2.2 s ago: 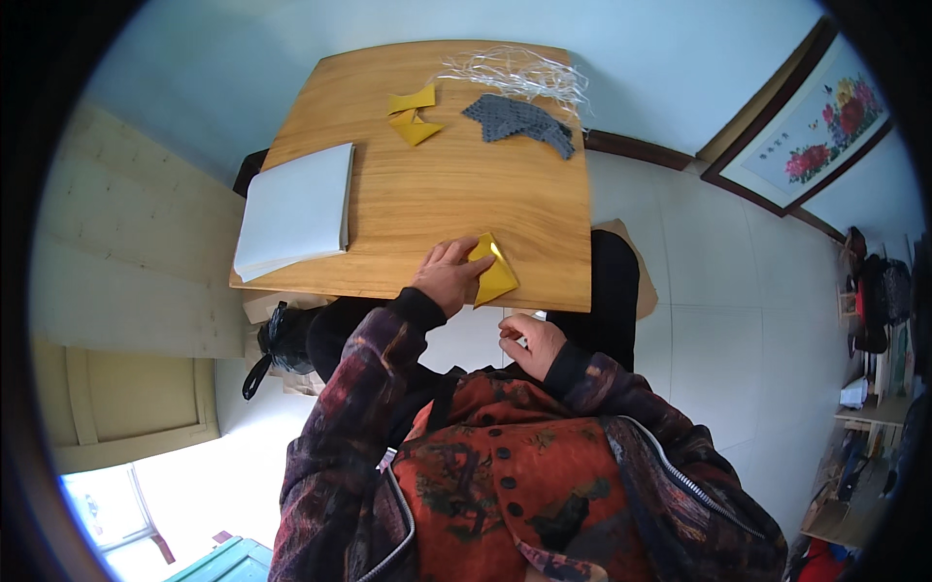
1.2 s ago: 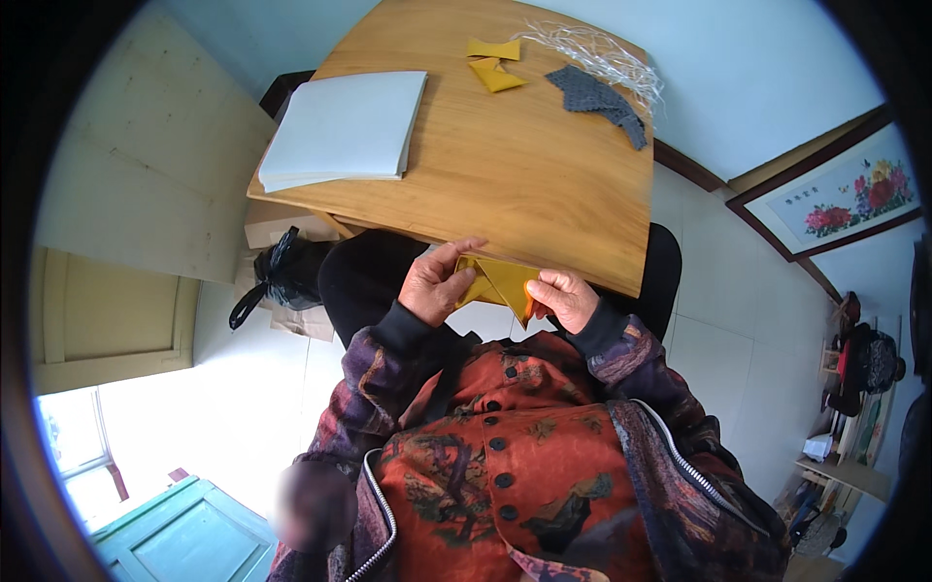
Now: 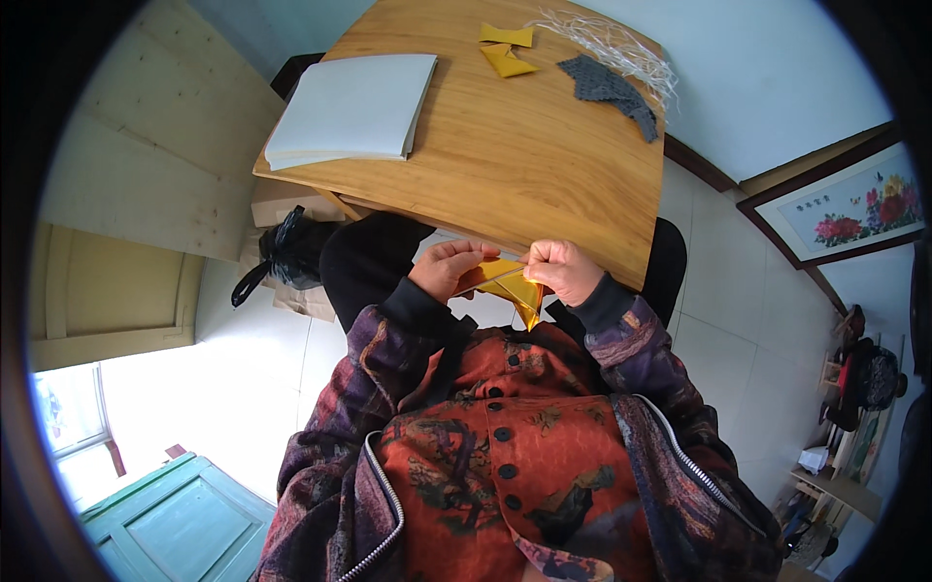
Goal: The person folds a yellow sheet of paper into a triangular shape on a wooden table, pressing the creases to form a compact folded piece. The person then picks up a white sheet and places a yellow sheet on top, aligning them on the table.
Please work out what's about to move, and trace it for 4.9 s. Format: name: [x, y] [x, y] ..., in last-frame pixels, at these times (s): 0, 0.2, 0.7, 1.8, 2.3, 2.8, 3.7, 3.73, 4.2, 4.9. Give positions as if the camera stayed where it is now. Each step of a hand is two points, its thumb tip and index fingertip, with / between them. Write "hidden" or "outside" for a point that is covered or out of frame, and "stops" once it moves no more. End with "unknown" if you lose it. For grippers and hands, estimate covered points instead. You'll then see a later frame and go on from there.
folded gold paper piece: [505, 282] [507, 282] [515, 278] [518, 275] [517, 267] [527, 220] [533, 211] [533, 212] [537, 215] [544, 216]
left hand: [476, 254]/[493, 254] [480, 249]/[497, 253] [470, 289]/[498, 238] [483, 283]/[494, 244] [492, 273]/[496, 236] [502, 234]/[506, 194] [539, 258]/[530, 194] [539, 259]/[531, 196] [539, 259]/[534, 197] [534, 272]/[533, 197]
right hand: [521, 269]/[530, 278] [523, 265]/[530, 274] [537, 259]/[546, 269] [538, 261]/[544, 270] [530, 247]/[539, 253] [546, 205]/[549, 198] [524, 280]/[547, 201] [525, 281]/[547, 202] [545, 286]/[553, 209] [537, 290]/[567, 209]

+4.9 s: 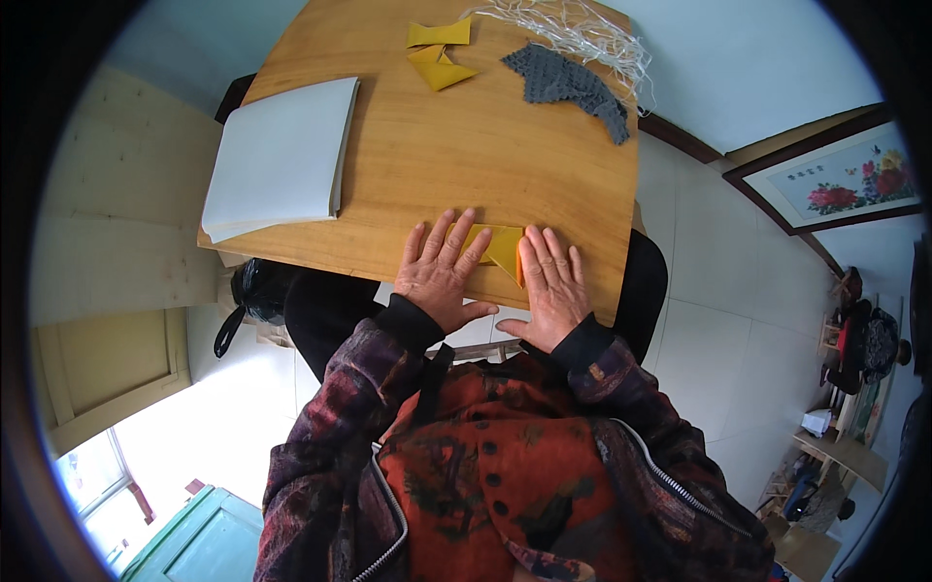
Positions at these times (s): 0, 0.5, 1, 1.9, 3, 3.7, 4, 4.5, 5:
folded gold paper piece: [501, 247] [496, 245] [490, 244] [499, 248] [501, 248] [484, 244] stops
left hand: [495, 311]/[486, 229] [496, 310]/[489, 231] [494, 311]/[491, 235] [498, 314]/[494, 231] [490, 302]/[502, 230] [477, 300]/[480, 223] [462, 289]/[462, 220] [452, 281]/[458, 232] [430, 267]/[418, 235]
right hand: [502, 326]/[526, 238] [485, 327]/[516, 240] [497, 319]/[501, 245] [505, 326]/[510, 255] [506, 300]/[520, 236] [479, 310]/[492, 230] [482, 299]/[488, 227] [496, 291]/[492, 237] [506, 250]/[507, 238]

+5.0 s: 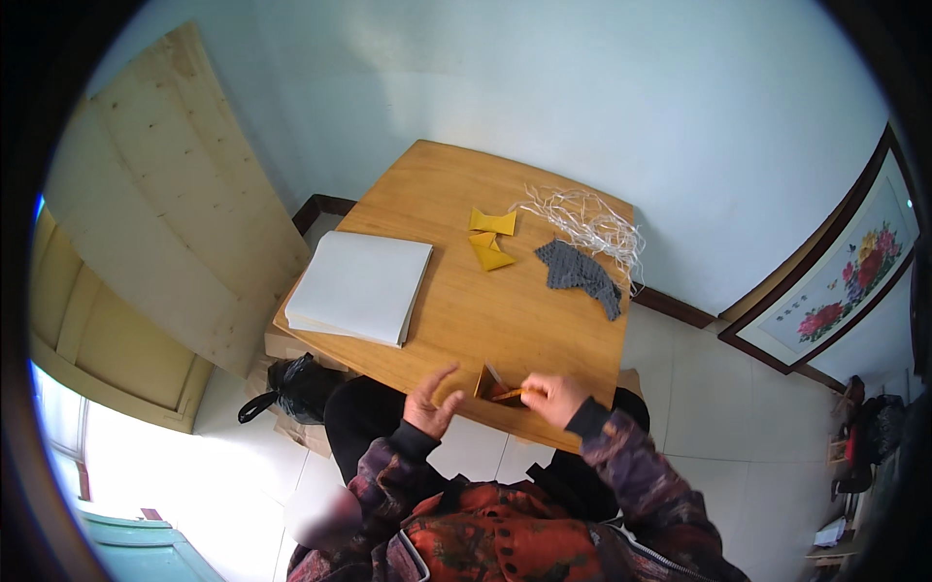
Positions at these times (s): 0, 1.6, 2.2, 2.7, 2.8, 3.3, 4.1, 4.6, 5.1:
folded gold paper piece: [499, 388] [521, 233] stops
right hand: [520, 397]/[522, 389] [796, 569]/[803, 518] [454, 382]/[451, 365] [400, 342]/[396, 321] [400, 341]/[397, 322] [400, 331]/[401, 322] [398, 310]/[406, 314] stops

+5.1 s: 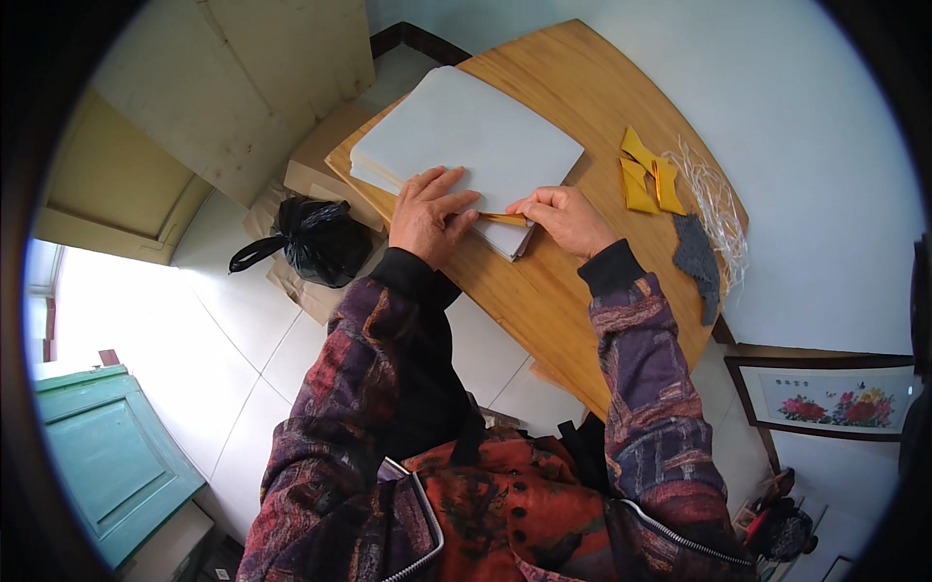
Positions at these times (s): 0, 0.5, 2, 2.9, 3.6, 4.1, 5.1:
gold foil sheet with white back: [469, 144] [469, 143] [607, 312] [590, 321] [596, 335] [586, 335] [585, 331]
left hand: [468, 215]/[473, 196] [471, 219]/[472, 195] [475, 254]/[503, 230] [511, 341]/[534, 333] [535, 344]/[523, 342] [529, 303]/[526, 304] [538, 290]/[528, 297]
right hand: [521, 207]/[513, 219] [520, 200]/[516, 213] [615, 391]/[615, 377] [589, 418]/[611, 394] [632, 410]/[634, 405] [652, 374]/[649, 383] [651, 371]/[657, 362]

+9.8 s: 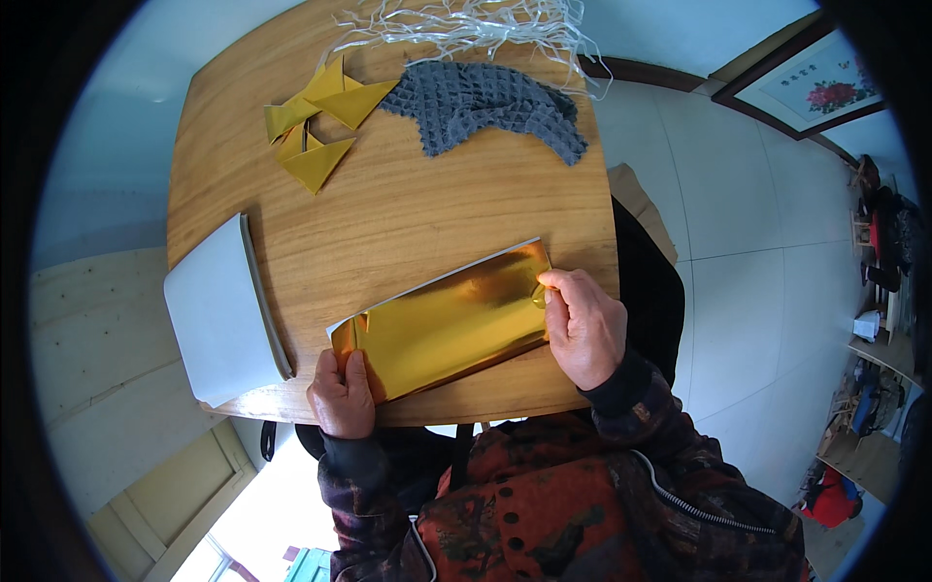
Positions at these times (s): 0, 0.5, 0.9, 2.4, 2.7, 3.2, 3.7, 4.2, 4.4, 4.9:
gold foil sheet with white back: [444, 320] [444, 320] [444, 320] [446, 321] [444, 317] [442, 308] [437, 298] stops
left hand: [354, 352]/[348, 368] [354, 352]/[349, 364] [358, 350]/[354, 362] [356, 349]/[351, 364] [361, 342]/[356, 356] [362, 327]/[355, 338] [359, 333]/[330, 312] [357, 331]/[349, 319] [358, 332]/[352, 321] [356, 329]/[345, 311]
right hand: [550, 293]/[549, 277] [550, 292]/[549, 276] [552, 290]/[550, 276] [559, 288]/[550, 273] [550, 281]/[551, 269] [526, 277]/[545, 241] [521, 264]/[533, 227] [519, 263]/[539, 231] [520, 263]/[536, 230] [493, 285]/[532, 244]

